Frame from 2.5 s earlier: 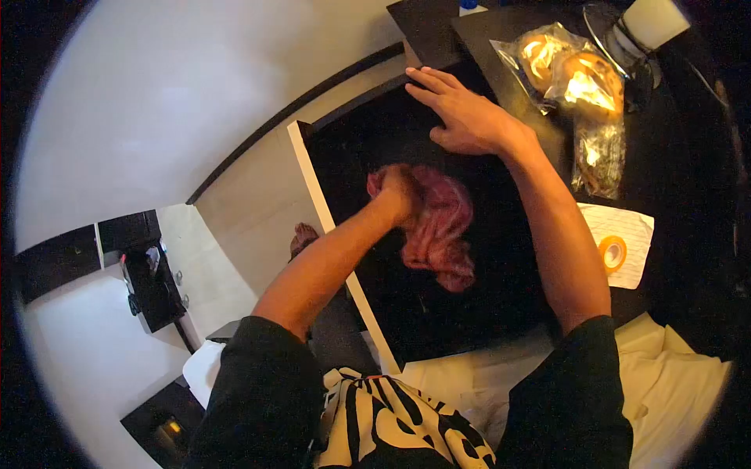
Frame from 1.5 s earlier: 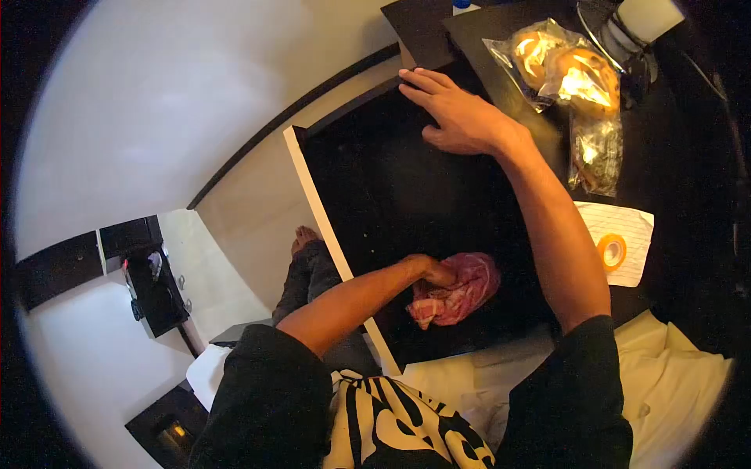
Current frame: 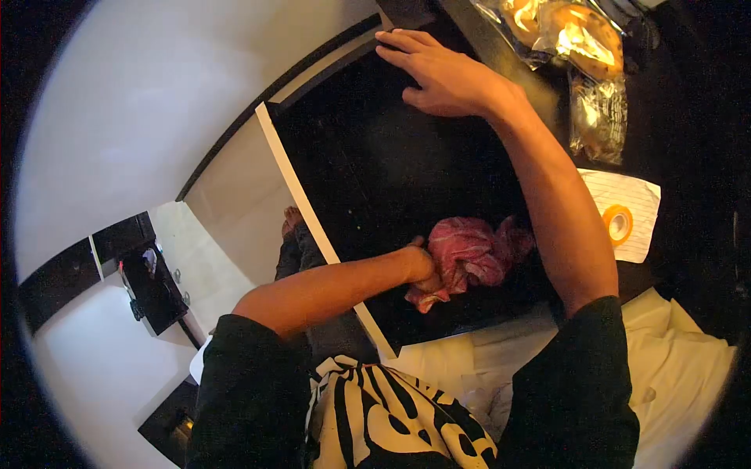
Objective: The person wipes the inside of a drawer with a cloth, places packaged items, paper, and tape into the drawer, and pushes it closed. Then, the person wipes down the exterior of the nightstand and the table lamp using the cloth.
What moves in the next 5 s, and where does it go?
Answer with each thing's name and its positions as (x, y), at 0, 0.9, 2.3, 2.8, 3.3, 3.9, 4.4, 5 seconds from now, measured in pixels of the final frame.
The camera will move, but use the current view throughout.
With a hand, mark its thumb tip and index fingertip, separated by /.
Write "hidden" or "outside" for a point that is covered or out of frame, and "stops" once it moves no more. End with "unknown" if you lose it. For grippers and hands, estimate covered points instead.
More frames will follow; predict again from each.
pink striped cloth: (467, 254) (430, 211) (411, 179) (382, 176) (316, 131) (317, 124) (324, 125) (328, 122)
left hand: (443, 295)/(450, 277) (450, 207)/(435, 168) (391, 175)/(379, 129) (346, 177)/(348, 149) (275, 128)/(279, 92) (286, 121)/(303, 84) (296, 109)/(296, 84) (298, 114)/(310, 85)

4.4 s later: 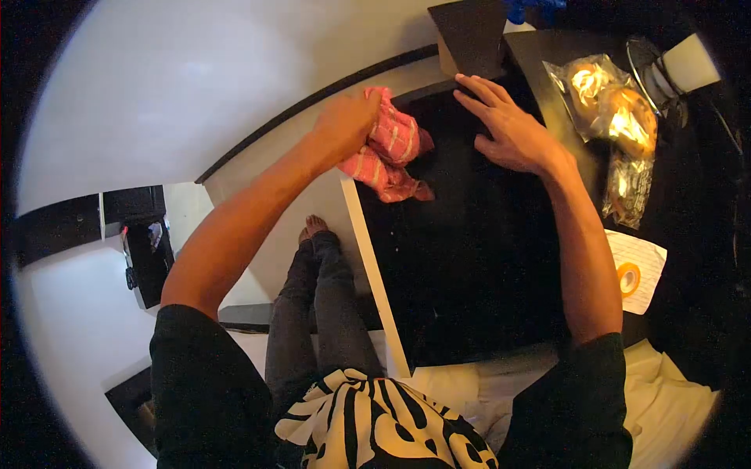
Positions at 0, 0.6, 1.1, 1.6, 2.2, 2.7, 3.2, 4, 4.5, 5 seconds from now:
pink striped cloth: (387, 147) (389, 145) (390, 146) (392, 145) (437, 139) (409, 134) (445, 127) (440, 125) (468, 125) (410, 140)
left hand: (364, 125)/(368, 101) (363, 130)/(379, 105) (367, 121)/(377, 94) (378, 123)/(390, 102) (445, 100)/(447, 77) (381, 117)/(381, 95) (441, 102)/(432, 84) (413, 113)/(411, 85) (457, 100)/(499, 73) (377, 145)/(419, 117)
right hand: (485, 135)/(459, 91) (484, 136)/(458, 92) (484, 138)/(460, 93) (487, 136)/(459, 88) (488, 132)/(467, 67) (486, 129)/(461, 73) (466, 194)/(446, 177) (468, 188)/(451, 176) (469, 186)/(454, 172) (469, 183)/(454, 165)

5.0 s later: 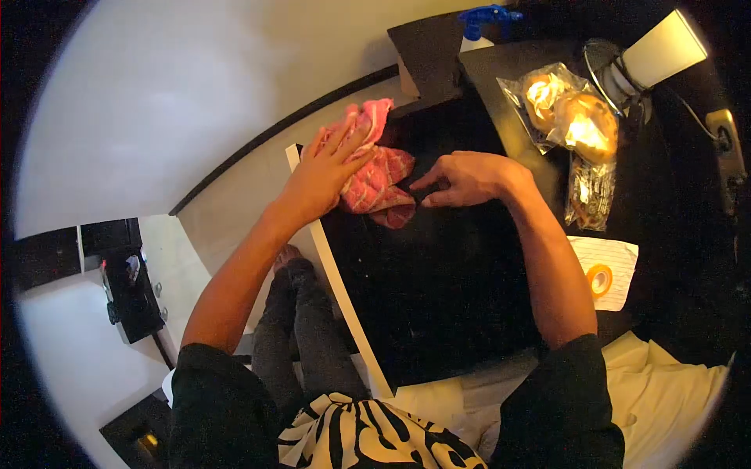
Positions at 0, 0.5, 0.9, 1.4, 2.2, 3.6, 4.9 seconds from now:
pink striped cloth: (370, 168) (420, 128) (438, 117) (404, 159) (413, 262) (455, 239) (466, 262)
left hand: (338, 175)/(377, 145) (423, 146)/(445, 122) (436, 154)/(454, 134) (437, 176)/(435, 165) (430, 292)/(429, 280) (477, 226)/(480, 198) (477, 267)/(489, 242)
right hand: (429, 207)/(413, 190) (433, 205)/(419, 193) (430, 205)/(413, 194) (433, 205)/(420, 192) (436, 186)/(425, 175) (436, 188)/(431, 179) (438, 181)/(426, 166)

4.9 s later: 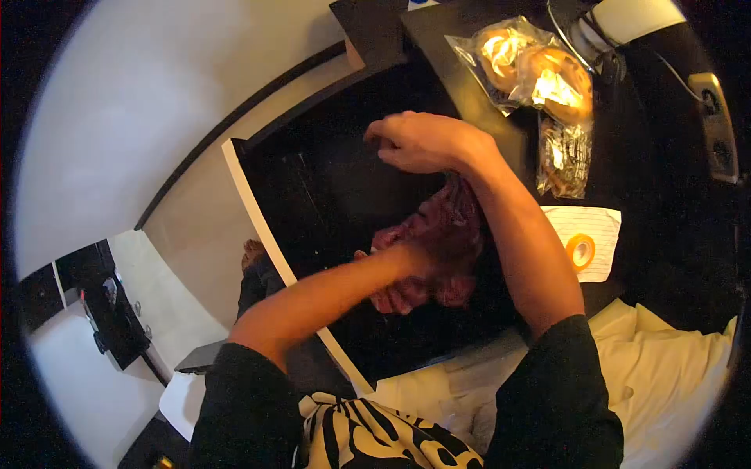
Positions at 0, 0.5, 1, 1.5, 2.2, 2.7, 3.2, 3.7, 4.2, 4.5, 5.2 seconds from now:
pink striped cloth: (432, 240) (418, 233) (427, 247) (417, 255) (414, 244) (416, 235) (413, 243) (405, 231) (424, 252) (418, 249) (394, 236)
left hand: (444, 245)/(455, 216) (444, 253)/(453, 221) (464, 298)/(481, 283) (432, 316)/(437, 308) (437, 192)/(451, 159) (456, 228)/(460, 200) (454, 192)/(460, 160) (437, 180)/(434, 144) (470, 272)/(479, 258) (469, 293)/(476, 290) (414, 273)/(410, 271)
right hand: (387, 158)/(373, 143) (379, 146)/(358, 101) (383, 147)/(363, 105) (383, 149)/(362, 108) (381, 149)/(359, 107) (380, 147)/(357, 107) (382, 147)/(360, 107) (381, 148)/(360, 109) stops

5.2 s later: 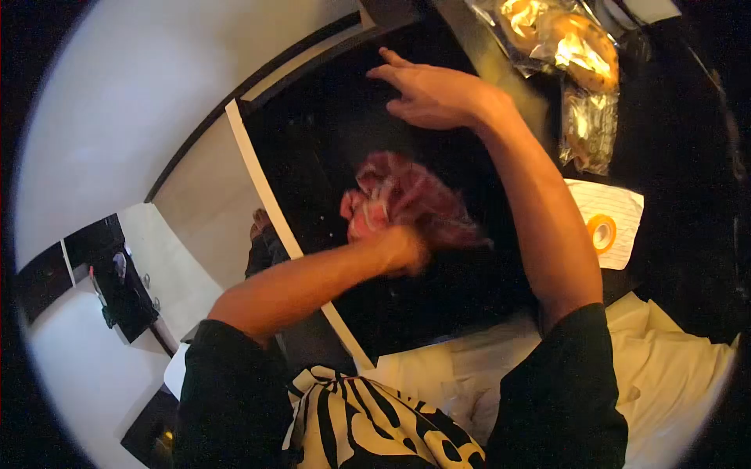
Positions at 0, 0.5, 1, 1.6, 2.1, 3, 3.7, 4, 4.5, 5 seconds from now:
pink striped cloth: (405, 205) (393, 208) (393, 215) (363, 148) (361, 149) (378, 174) (380, 164) (384, 157) (380, 165) (387, 162)
left hand: (424, 246)/(419, 243) (400, 286)/(402, 283) (396, 297)/(397, 296) (367, 206)/(390, 186) (365, 230)/(369, 222) (358, 163)/(363, 127) (381, 176)/(390, 144) (376, 193)/(384, 169) (385, 190)/(392, 165) (373, 181)/(380, 164)
right hand: (393, 108)/(370, 74) (395, 106)/(372, 73) (396, 106)/(373, 73) (396, 105)/(374, 74) (396, 105)/(373, 78) (400, 104)/(377, 73) (409, 107)/(385, 77) (408, 113)/(392, 82) (394, 108)/(382, 81) (499, 312)/(523, 313)

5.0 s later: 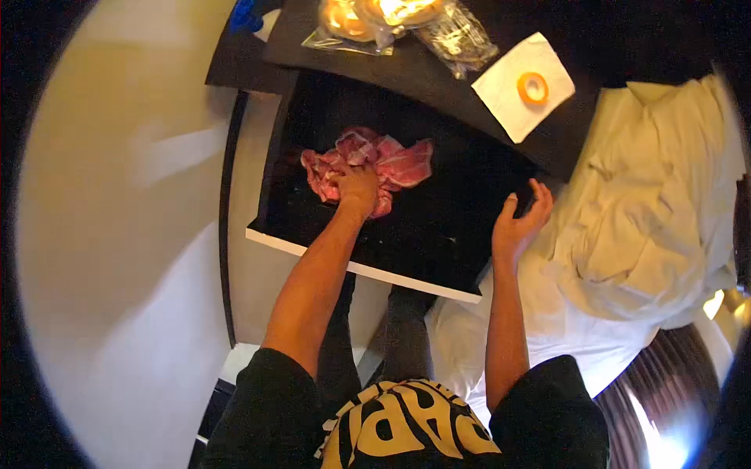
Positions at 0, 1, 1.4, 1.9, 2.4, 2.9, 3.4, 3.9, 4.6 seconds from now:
pink striped cloth: (366, 166) (428, 160) (448, 150) (365, 128) (384, 149) (394, 142) (362, 153) (432, 160) (352, 161)
left hand: (370, 186)/(363, 171) (434, 215)/(461, 186) (471, 179)/(486, 149) (393, 148)/(389, 123) (427, 180)/(423, 134) (415, 143)/(420, 115) (380, 146)/(355, 119) (462, 207)/(473, 173) (374, 164)/(367, 131)
right hand: (518, 195)/(534, 182) (515, 194)/(560, 184) stops

